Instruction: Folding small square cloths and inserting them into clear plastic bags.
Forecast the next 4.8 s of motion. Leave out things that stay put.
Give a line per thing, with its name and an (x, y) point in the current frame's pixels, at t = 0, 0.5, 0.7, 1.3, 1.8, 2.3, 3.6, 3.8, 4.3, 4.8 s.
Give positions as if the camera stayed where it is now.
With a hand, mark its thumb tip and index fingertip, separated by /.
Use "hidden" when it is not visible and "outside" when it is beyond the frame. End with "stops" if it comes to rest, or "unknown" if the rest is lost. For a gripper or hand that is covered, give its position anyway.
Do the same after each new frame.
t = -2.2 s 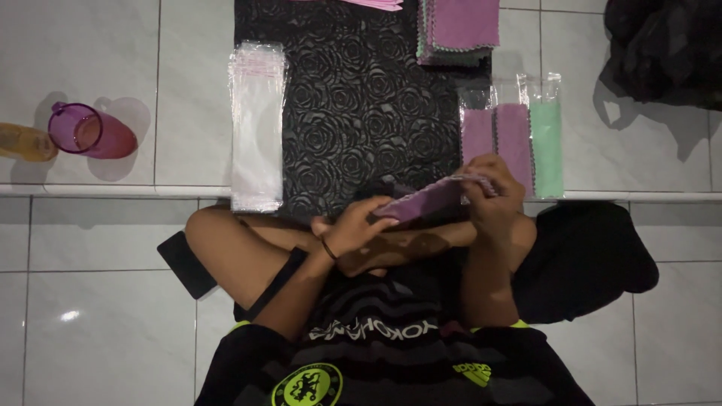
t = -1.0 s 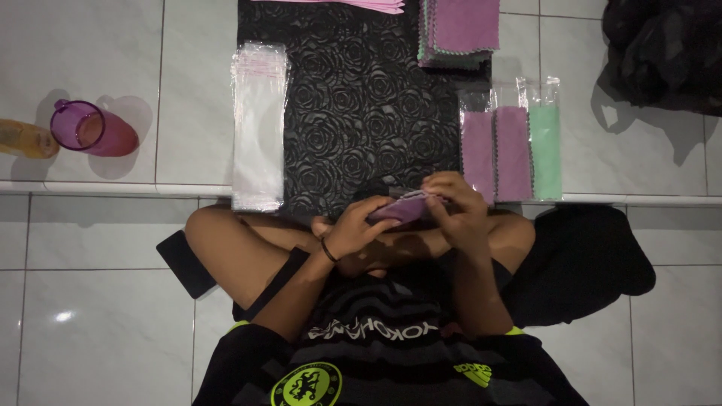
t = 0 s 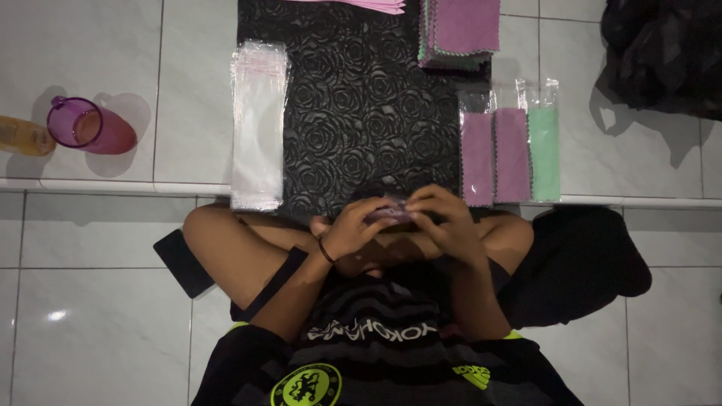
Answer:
folded purple cloth in clear plastic bag: (394, 212) (404, 216) (408, 220) (406, 184) (479, 156) (500, 146) (491, 134) stops
left hand: (393, 223)/(394, 203) (396, 235)/(394, 201) (395, 234)/(398, 207) (388, 182)/(384, 180) (448, 159)/(447, 139) (465, 148)/(456, 127) (369, 151)/(363, 139) (369, 150)/(361, 139) (368, 146)/(360, 137) (366, 142)/(355, 124)
right hand: (411, 215)/(407, 212) (424, 224)/(427, 219) (430, 212)/(433, 216) (397, 224)/(401, 205) (462, 203)/(482, 191) (483, 198)/(495, 187) (447, 107)/(452, 96) (435, 70)/(452, 37) stops

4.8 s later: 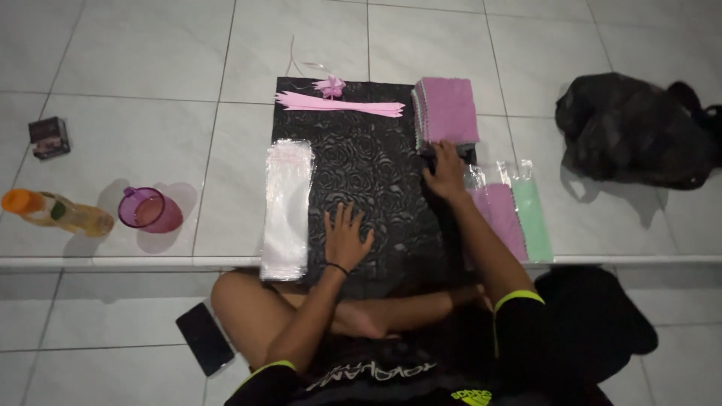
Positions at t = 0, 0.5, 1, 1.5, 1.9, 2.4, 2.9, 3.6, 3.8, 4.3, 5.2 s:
purple cloth with grey underside: (449, 109) (449, 109) (449, 109) (449, 109) (442, 105) (369, 204) (384, 213) (384, 209) (384, 209) (386, 226) (388, 233)
left hand: (371, 230)/(361, 215) (370, 231)/(360, 216) (371, 229)/(361, 215) (370, 229)/(360, 215) (368, 230)/(358, 216) (338, 222)/(325, 213) (362, 232)/(355, 223) (374, 235)/(365, 234) (367, 235)/(364, 228) (368, 251)/(365, 249) (357, 242)/(358, 238)
right hand: (424, 170)/(433, 144) (422, 171)/(431, 142) (418, 166)/(432, 130) (411, 161)/(432, 124) (427, 139)/(432, 112) (412, 190)/(383, 169) (406, 218)/(405, 206) (398, 234)/(392, 223) (405, 232)/(399, 221) (424, 247)/(415, 236) (419, 233)/(423, 233)

